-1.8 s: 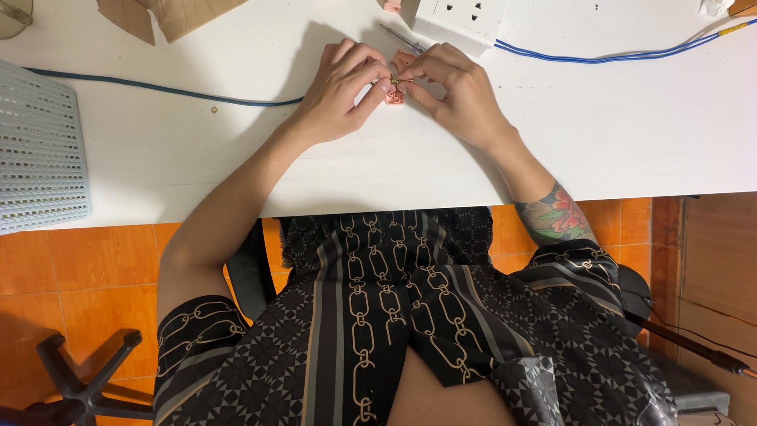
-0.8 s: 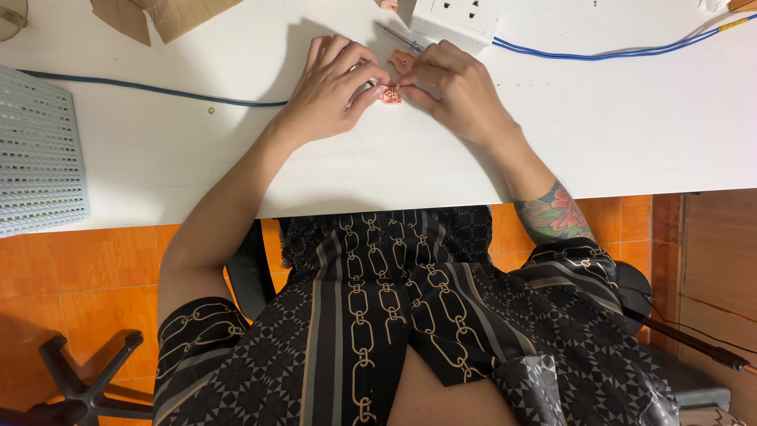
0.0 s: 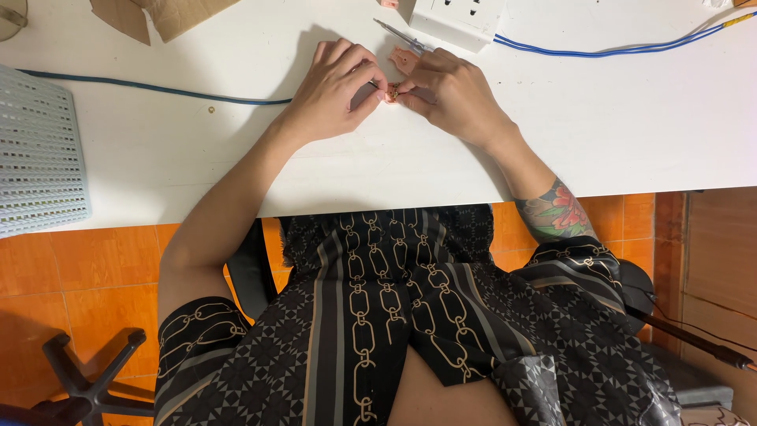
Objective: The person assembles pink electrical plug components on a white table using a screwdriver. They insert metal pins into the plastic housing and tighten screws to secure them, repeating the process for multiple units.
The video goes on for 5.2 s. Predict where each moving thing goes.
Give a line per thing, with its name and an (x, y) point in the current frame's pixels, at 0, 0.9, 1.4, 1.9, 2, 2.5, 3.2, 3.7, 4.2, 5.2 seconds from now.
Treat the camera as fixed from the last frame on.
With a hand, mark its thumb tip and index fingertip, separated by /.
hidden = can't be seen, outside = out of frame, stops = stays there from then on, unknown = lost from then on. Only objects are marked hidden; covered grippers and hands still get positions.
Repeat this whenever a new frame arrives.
clear-handled screwdriver: (406, 39) (406, 39) (406, 39) (419, 45) (416, 35) (459, 14) (424, 65) (418, 70) (416, 70) (406, 73)
right hand: (396, 99)/(400, 93) (399, 95)/(399, 91) (401, 93)/(401, 85) (433, 55)/(441, 53) (434, 51)/(441, 42) (447, 12)/(450, 1) (420, 68)/(414, 34) (415, 72)/(408, 39) (415, 73)/(407, 34) (411, 70)/(396, 52)

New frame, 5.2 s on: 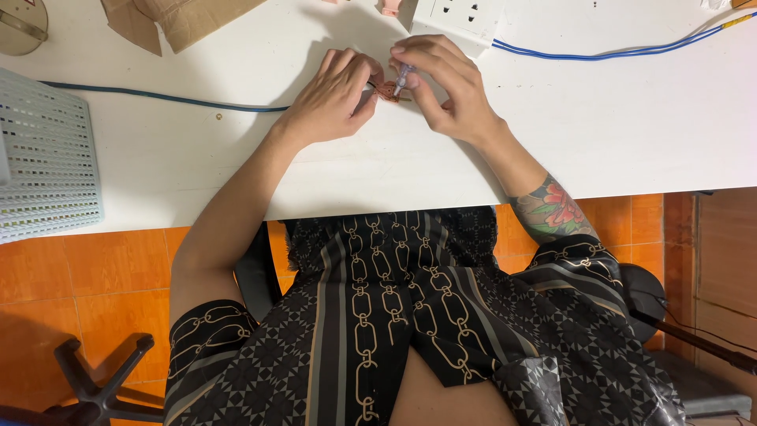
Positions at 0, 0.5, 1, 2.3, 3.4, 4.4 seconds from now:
clear-handled screwdriver: (403, 77) (401, 78) (401, 84) (395, 83) (401, 77) (430, 91)
left hand: (374, 93)/(374, 84) (375, 94)/(370, 82) (375, 97)/(373, 86) (374, 99)/(376, 82) (377, 95)/(371, 86) (376, 92)/(392, 94)
right hand: (410, 74)/(395, 57) (408, 77)/(394, 61) (403, 84)/(392, 68) (392, 86)/(388, 66) (402, 79)/(393, 52) (409, 98)/(416, 96)

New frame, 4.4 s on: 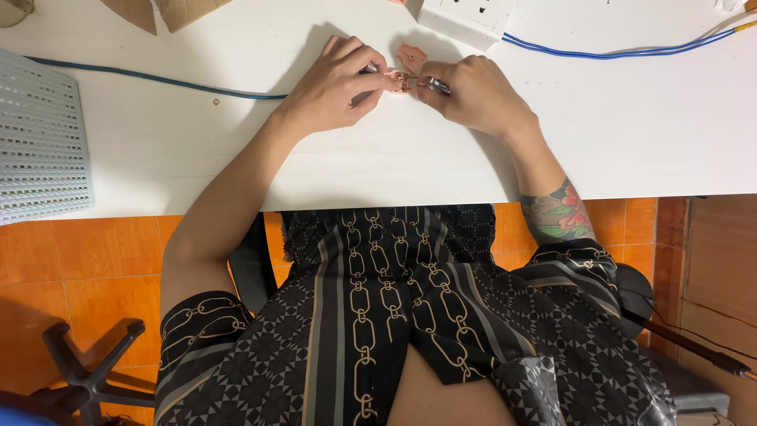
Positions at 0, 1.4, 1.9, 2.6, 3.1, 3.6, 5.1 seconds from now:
clear-handled screwdriver: (435, 84) (432, 84) (450, 66) (456, 51) (459, 55) (456, 55) (468, 40)
left hand: (380, 83)/(396, 86) (395, 89)/(399, 82) (442, 135)/(465, 134) (644, 357)/outside (452, 178)/(464, 168) outside/(674, 406) (351, 38)/(366, 40)
right hand: (414, 91)/(421, 89) (409, 97)/(423, 86) (426, 59)/(426, 51) (442, 48)/(431, 37) (444, 54)/(431, 36) (448, 46)/(424, 27) (461, 38)/(442, 20)

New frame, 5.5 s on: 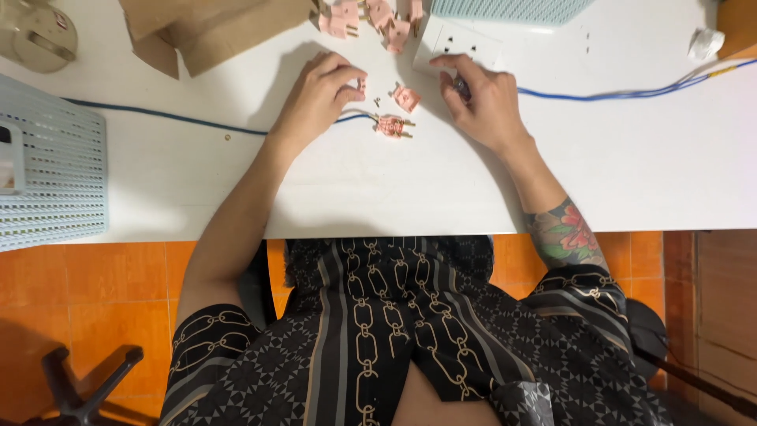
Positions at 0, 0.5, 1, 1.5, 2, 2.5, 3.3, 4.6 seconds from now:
clear-handled screwdriver: (460, 85) (455, 85) (457, 78) (419, 89) (419, 94) (410, 96) (406, 99) (403, 114)
left hand: (362, 92)/(363, 78) (391, 125)/(393, 108) (398, 132)/(395, 120) (397, 129)/(381, 118) (397, 126)/(393, 115) (397, 126)/(389, 114) (394, 128)/(385, 112) (393, 130)/(385, 114)
right hand: (452, 80)/(437, 66) (448, 81)/(432, 66) (453, 87)/(445, 49) (427, 91)/(422, 78) (429, 97)/(412, 72) (404, 106)/(407, 61) (401, 103)/(397, 82) (405, 112)/(387, 96)

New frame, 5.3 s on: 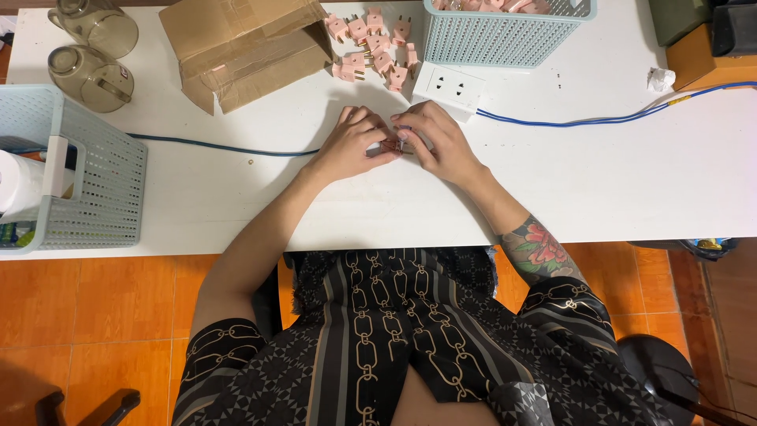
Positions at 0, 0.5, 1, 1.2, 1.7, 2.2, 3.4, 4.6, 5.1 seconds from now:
clear-handled screwdriver: (403, 137) (412, 121) (408, 123) (408, 123) (408, 123) (414, 117) (413, 118) (408, 131) (405, 135)
right hand: (401, 132)/(393, 120) (420, 117)/(412, 92) (412, 121)/(402, 101) (411, 122)/(401, 101) (405, 126)/(399, 102) (418, 115)/(415, 96) (424, 112)/(414, 104) (408, 129)/(403, 113) (414, 130)/(406, 114)

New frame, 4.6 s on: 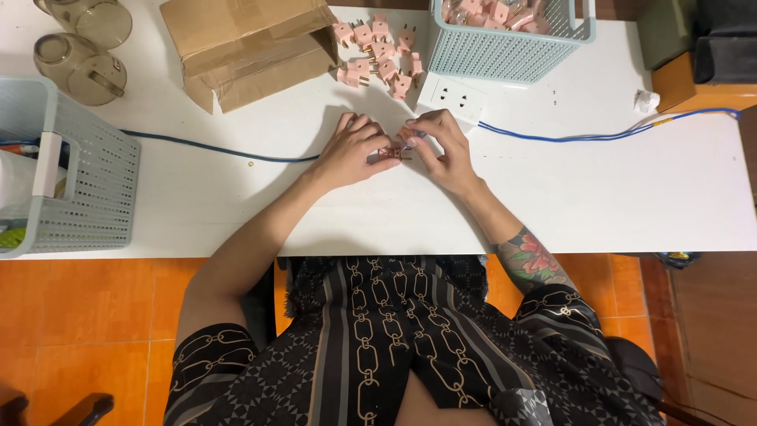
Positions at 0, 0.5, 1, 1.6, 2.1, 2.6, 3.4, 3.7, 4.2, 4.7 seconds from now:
clear-handled screwdriver: (413, 140) (409, 143) (410, 142) (408, 138) (413, 136) (411, 133) (417, 134) (433, 130) (428, 132) (428, 135)
left hand: (397, 163)/(387, 151) (396, 169)/(386, 155) (395, 170)/(385, 157) (395, 165)/(387, 153) (399, 167)/(387, 153) (397, 166)/(386, 152) (396, 166)/(387, 152) (396, 166)/(386, 151) (398, 165)/(395, 146) (390, 149)/(394, 128)
right hand: (413, 138)/(408, 122) (419, 139)/(411, 123) (415, 141)/(406, 125) (406, 140)/(405, 126) (411, 138)/(413, 118) (410, 136)/(416, 112) (425, 135)/(427, 108) (440, 133)/(446, 102) (415, 129)/(411, 112) (409, 132)/(409, 129)

